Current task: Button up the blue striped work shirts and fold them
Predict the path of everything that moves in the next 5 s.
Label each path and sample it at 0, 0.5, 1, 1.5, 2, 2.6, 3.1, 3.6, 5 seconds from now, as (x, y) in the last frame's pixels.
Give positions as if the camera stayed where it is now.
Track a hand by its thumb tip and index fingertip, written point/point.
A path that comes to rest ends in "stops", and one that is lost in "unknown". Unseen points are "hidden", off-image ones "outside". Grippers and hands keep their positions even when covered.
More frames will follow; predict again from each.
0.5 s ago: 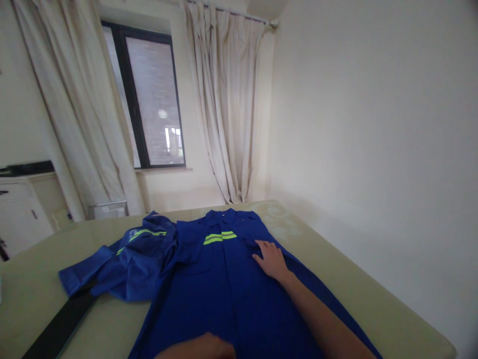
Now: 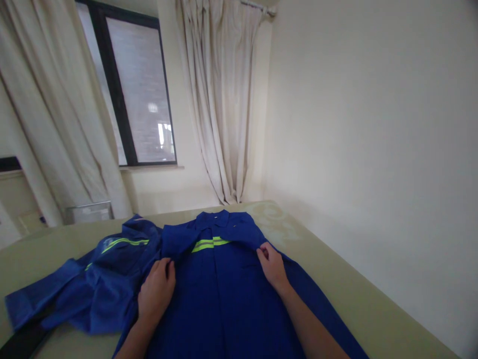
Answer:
blue work shirt with neon stripes: (218, 284) (219, 281) (219, 279) (220, 276) (218, 276) (217, 264) stops
left hand: (173, 262)/(174, 263) (173, 249)/(176, 241) (211, 274)/(209, 259) (211, 272)/(210, 257) (211, 269)/(210, 255) (209, 276)/(214, 268) (202, 292)/(212, 279) (198, 308)/(211, 310) (216, 315)/(220, 317)
right hand: (257, 247)/(259, 252) (278, 236)/(282, 229) (262, 230)/(264, 221) (239, 276)/(237, 258) (232, 281)/(232, 258) (216, 279)/(216, 259) (207, 303)/(208, 294) (231, 340)/(223, 335) (225, 314)/(227, 309)

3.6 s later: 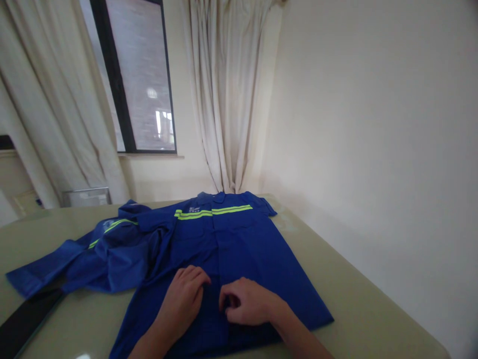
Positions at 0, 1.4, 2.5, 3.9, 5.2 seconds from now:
blue work shirt with neon stripes: (219, 248) (219, 248) (220, 251) (219, 254) (223, 257)
left hand: (201, 286)/(212, 289) (217, 293)/(221, 295) (222, 291)/(230, 277) (218, 279)/(221, 285) (220, 270)/(223, 278)
right hand: (231, 314)/(223, 310) (226, 292)/(228, 287) (237, 287)/(224, 270) (224, 284)/(225, 288) (230, 263)/(227, 258)

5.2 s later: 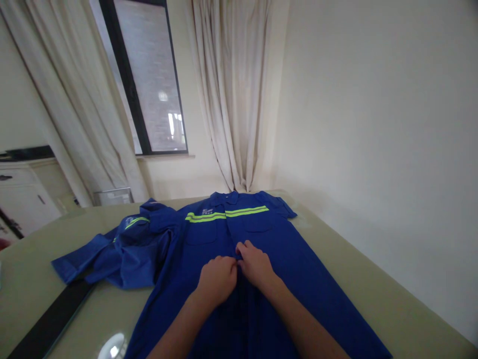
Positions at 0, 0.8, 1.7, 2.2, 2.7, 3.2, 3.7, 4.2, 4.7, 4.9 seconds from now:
blue work shirt with neon stripes: (234, 254) (236, 255) (238, 269) (239, 268) (239, 268) (240, 267) (244, 268) (242, 270) stops
left hand: (231, 267)/(234, 275) (231, 248)/(237, 250) (236, 261)/(238, 267) (233, 253)/(234, 251) (229, 256)/(237, 249) (233, 257)/(238, 250) (238, 262)/(240, 246) (240, 268)/(242, 254) (232, 235)/(232, 239) (231, 236)/(232, 236)
right hand: (241, 260)/(238, 255) (239, 251)/(239, 255) (237, 251)/(235, 253) (239, 250)/(236, 251) (241, 249)/(239, 253) (242, 250)/(241, 252) (250, 248)/(241, 239) (237, 237)/(236, 238) stops

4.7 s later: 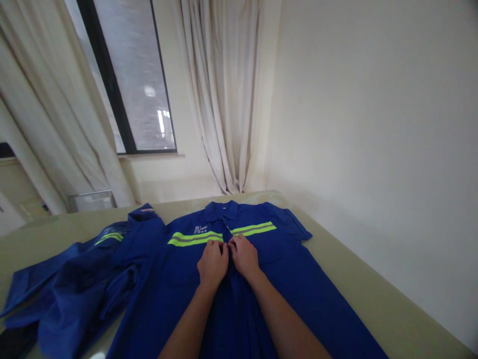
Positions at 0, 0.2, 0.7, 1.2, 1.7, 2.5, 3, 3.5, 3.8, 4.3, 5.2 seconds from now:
left hand: (224, 243)/(224, 247) (223, 244)/(224, 243) (223, 243)/(225, 244) (221, 243)/(228, 242) (227, 248)/(230, 237) (225, 239)/(228, 238) (221, 229)/(222, 222) (218, 225)/(221, 224) stops
right hand: (231, 243)/(229, 246) (230, 244)/(228, 246) (230, 243)/(228, 245) (232, 242)/(231, 243) (237, 241)/(231, 232) (229, 224)/(226, 222) (226, 225)/(225, 225) stops

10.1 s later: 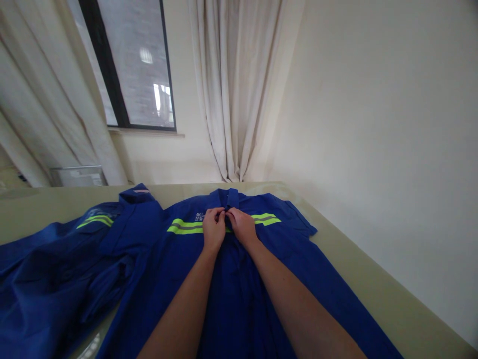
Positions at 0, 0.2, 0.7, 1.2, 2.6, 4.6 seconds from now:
right hand: (227, 213)/(226, 216) (228, 212)/(227, 215) (224, 216)/(222, 216) (227, 213)/(227, 215) (227, 213)/(227, 216) (308, 249)/(301, 238)

